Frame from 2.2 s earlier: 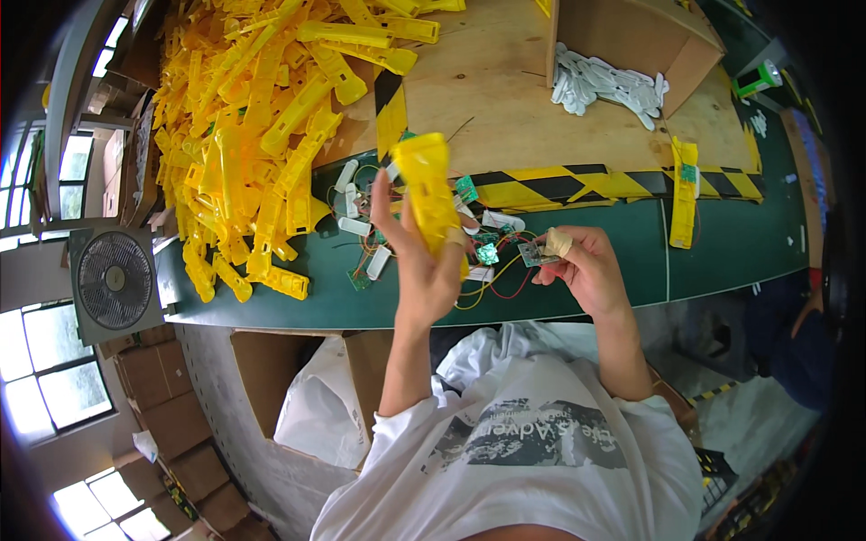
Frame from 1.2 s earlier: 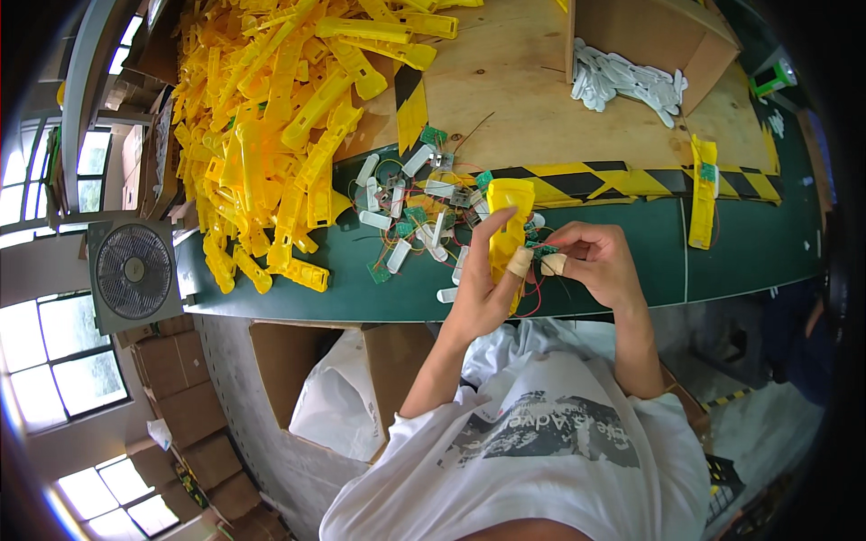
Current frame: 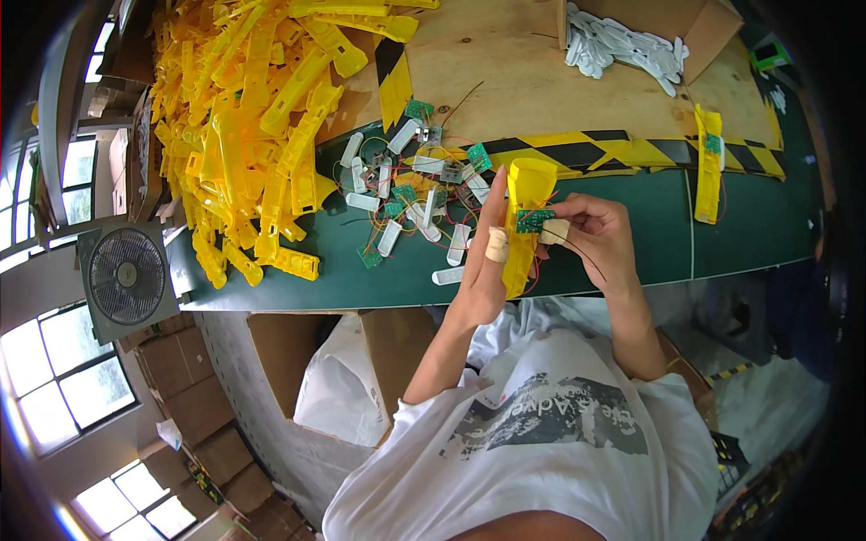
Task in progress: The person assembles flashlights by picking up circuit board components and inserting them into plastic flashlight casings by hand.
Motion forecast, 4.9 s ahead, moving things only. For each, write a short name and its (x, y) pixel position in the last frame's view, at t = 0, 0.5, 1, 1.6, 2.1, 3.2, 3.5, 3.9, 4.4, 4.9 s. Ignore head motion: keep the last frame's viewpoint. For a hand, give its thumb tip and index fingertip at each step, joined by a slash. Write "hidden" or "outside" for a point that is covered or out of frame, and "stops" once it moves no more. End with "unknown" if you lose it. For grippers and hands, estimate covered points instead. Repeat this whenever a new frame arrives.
yellow flashlight casing: (524, 223) (529, 223) (523, 233) (535, 230) (536, 227) (537, 247) (581, 225) (506, 234) (509, 257) (509, 242)
green circuit board with wires: (533, 220) (533, 214) (523, 212) (534, 215) (538, 214) (536, 228) (561, 206) (498, 212) (500, 224) (499, 215)
small white plastic switch piece: hidden hidden hidden hidden hidden hidden hidden hidden (657, 68) (550, 228)
left hand: (510, 229)/(499, 172) (519, 221)/(526, 197) (507, 215)/(532, 197) (514, 222)/(529, 200) (517, 219)/(519, 185) (533, 237)/(537, 206) (552, 227)/(537, 183) (480, 208)/(472, 180) (504, 234)/(504, 200) (529, 230)/(504, 191)
right hand: (552, 225)/(547, 213) (548, 222)/(551, 195) (540, 222)/(546, 172) (552, 224)/(550, 172) (554, 225)/(560, 168) (565, 238)/(564, 169) (576, 212)/(558, 154) (650, 110)/(645, 83) (656, 89)/(650, 62) (564, 237)/(554, 217)

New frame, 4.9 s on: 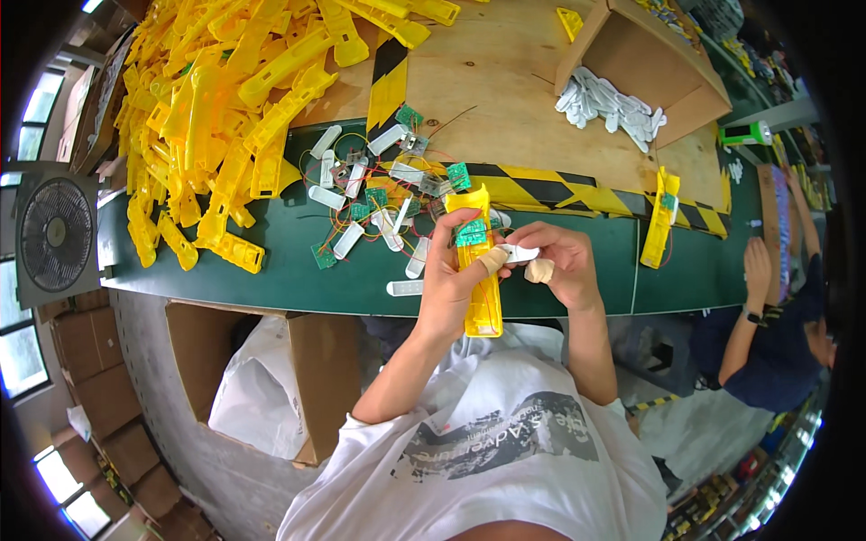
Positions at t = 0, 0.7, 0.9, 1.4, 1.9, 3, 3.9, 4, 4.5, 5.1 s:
yellow flashlight casing: (476, 261) (476, 239) (479, 241) (486, 250) (505, 253) (488, 245) (570, 239) (581, 239) (697, 235) (701, 238)
green circuit board with wires: (471, 234) (490, 232) (490, 233) (499, 241) (519, 253) (502, 237) (581, 221) (594, 220) (704, 222) (706, 222)
small white plastic switch piece: (520, 253) (513, 237) (504, 229) (510, 241) (526, 250) (509, 237) (584, 219) (597, 220) (657, 222) (713, 226)
yellow flashlight casing: hidden hidden hidden hidden hidden hidden hidden hidden outside (378, 96)
left hand: (500, 252)/(478, 212) (494, 250)/(491, 223) (484, 240)/(491, 219) (493, 243)/(503, 227) (504, 254)/(517, 241) (488, 239)/(491, 227) (577, 235)/(559, 181) (577, 241)/(558, 183) (395, 50)/(413, 24) (365, 97)/(341, 82)
right hand: (532, 263)/(525, 243) (520, 253)/(516, 238) (512, 244)/(505, 238) (509, 253)/(508, 243) (521, 257)/(519, 240) (500, 260)/(510, 223) (581, 242)/(580, 214) (602, 238)/(600, 212) (706, 236)/(716, 223) (512, 251)/(520, 227)

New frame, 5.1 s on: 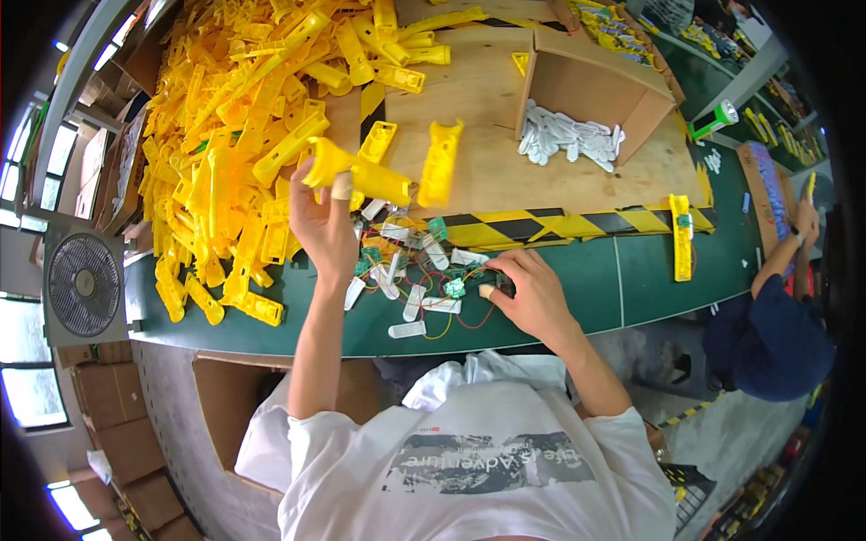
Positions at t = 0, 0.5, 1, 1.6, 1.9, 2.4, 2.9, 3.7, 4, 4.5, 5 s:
yellow flashlight casing: (357, 173) (387, 348) (480, 424) (502, 360) (499, 406) (528, 348) (504, 319) (413, 260) (412, 282) (425, 278) (433, 300)
green circuit board with wires and white battery: (476, 287) (547, 263) (575, 255) (556, 288) (564, 324) (556, 327) (550, 343) (533, 302) (486, 308) (476, 295) (486, 306)
green circuit board with wires and white battery: hidden (465, 284) (553, 275) (520, 251) stops
left hand: (347, 176)/(328, 165) (349, 329)/(359, 298) (494, 428)/(500, 403) (505, 364)/(496, 325) (501, 422)/(503, 395) (533, 387)/(537, 365) (529, 360)/(534, 338) (456, 299)/(457, 282) (469, 289)/(456, 272) (475, 300)/(463, 273) (465, 291)/(449, 276)
right hand: (494, 287)/(498, 265) (584, 252)/(579, 252) (609, 241)/(601, 235) (593, 304)/(597, 303) (561, 312)/(573, 295) (548, 308)/(564, 307) (555, 333)/(544, 324) (551, 284)/(539, 275) (499, 314)/(488, 300) (491, 311)/(484, 283) (500, 301)/(500, 277)

